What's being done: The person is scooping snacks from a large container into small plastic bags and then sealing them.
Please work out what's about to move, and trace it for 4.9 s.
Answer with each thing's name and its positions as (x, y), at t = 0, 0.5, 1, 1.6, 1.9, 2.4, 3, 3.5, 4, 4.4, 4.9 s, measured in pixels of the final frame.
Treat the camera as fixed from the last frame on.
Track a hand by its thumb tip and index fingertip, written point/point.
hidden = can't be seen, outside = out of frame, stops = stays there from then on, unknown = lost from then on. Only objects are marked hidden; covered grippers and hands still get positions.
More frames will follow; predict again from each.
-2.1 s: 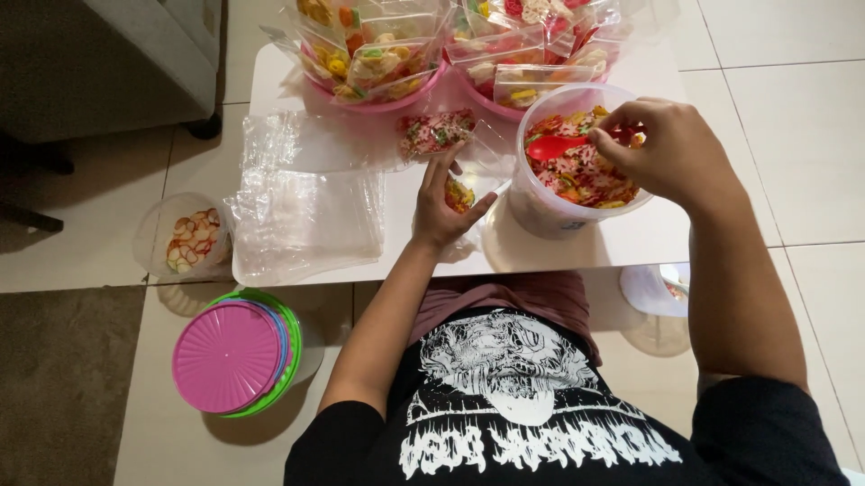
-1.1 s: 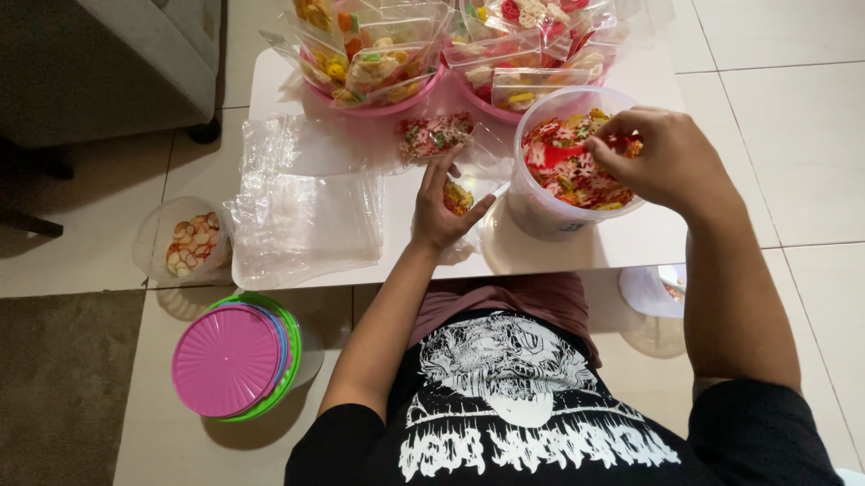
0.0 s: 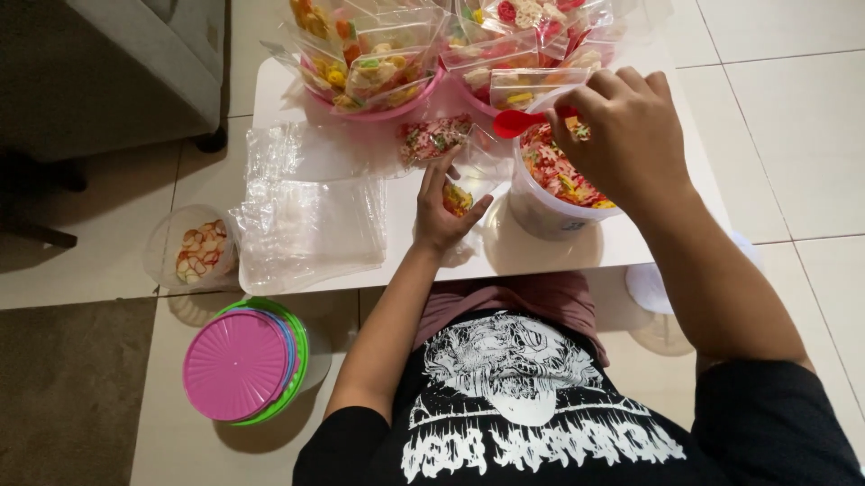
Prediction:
red plastic spoon: (532, 120) (579, 155) (577, 141) (531, 119) (563, 112) (567, 160) (571, 145) (579, 155) (581, 156) (572, 170) (558, 113)
right hand: (553, 107)/(569, 107) (580, 152)/(583, 142) (599, 135)/(610, 126) (551, 109)/(566, 113) (588, 105)/(603, 106) (584, 165)/(587, 144) (599, 147)/(600, 138) (610, 154)/(614, 137) (611, 154)/(617, 142) (598, 165)/(608, 156) (578, 114)/(588, 107)

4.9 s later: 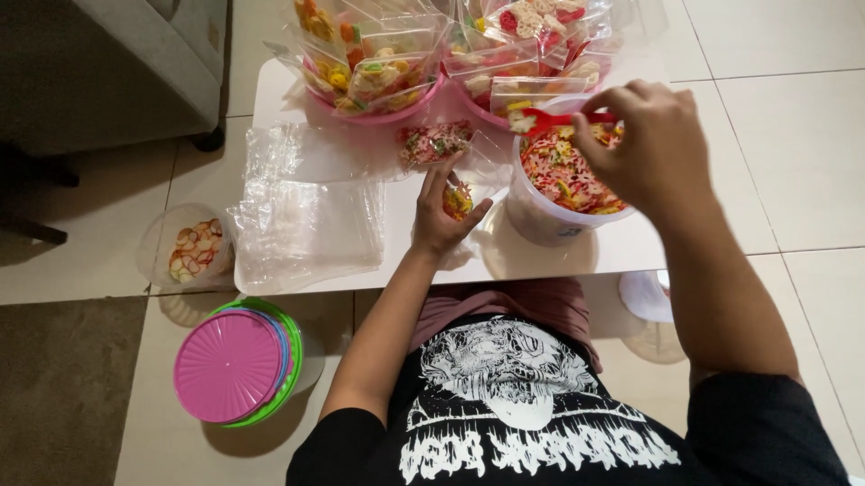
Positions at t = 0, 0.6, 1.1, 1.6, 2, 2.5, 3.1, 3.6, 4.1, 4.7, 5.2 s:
red plastic spoon: (557, 119) (598, 145) (570, 153) (575, 145) (560, 163) (568, 152) (563, 160) (564, 164) (569, 170) (564, 165) (560, 127)
right hand: (577, 120)/(587, 113) (618, 137)/(630, 135) (596, 156)/(601, 146) (606, 147)/(612, 135) (576, 166)/(585, 157) (599, 151)/(603, 144) (589, 160)/(595, 148) (592, 163)/(596, 152) (598, 171)/(599, 152) (590, 165)/(592, 154) (586, 128)/(596, 121)

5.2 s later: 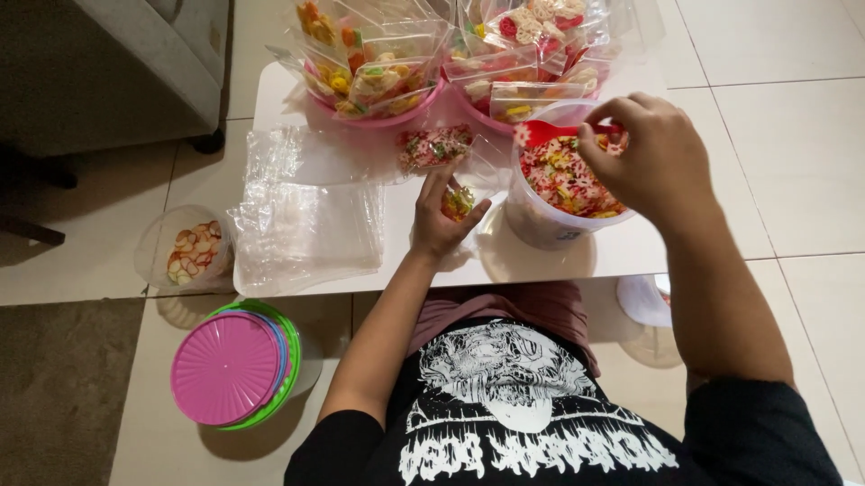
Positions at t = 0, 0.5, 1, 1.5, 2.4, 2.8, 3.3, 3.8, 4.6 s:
red plastic spoon: (560, 131) (579, 130) (568, 163) (565, 172) (534, 128) (588, 147) (566, 155) (571, 141) (546, 125)
right hand: (586, 131)/(596, 125) (600, 126)/(617, 126) (590, 161)/(592, 148) (591, 167)/(593, 155) (555, 120)/(571, 122) (608, 136)/(623, 135) (593, 152)/(598, 145) (599, 138)/(612, 127) (568, 121)/(582, 117)

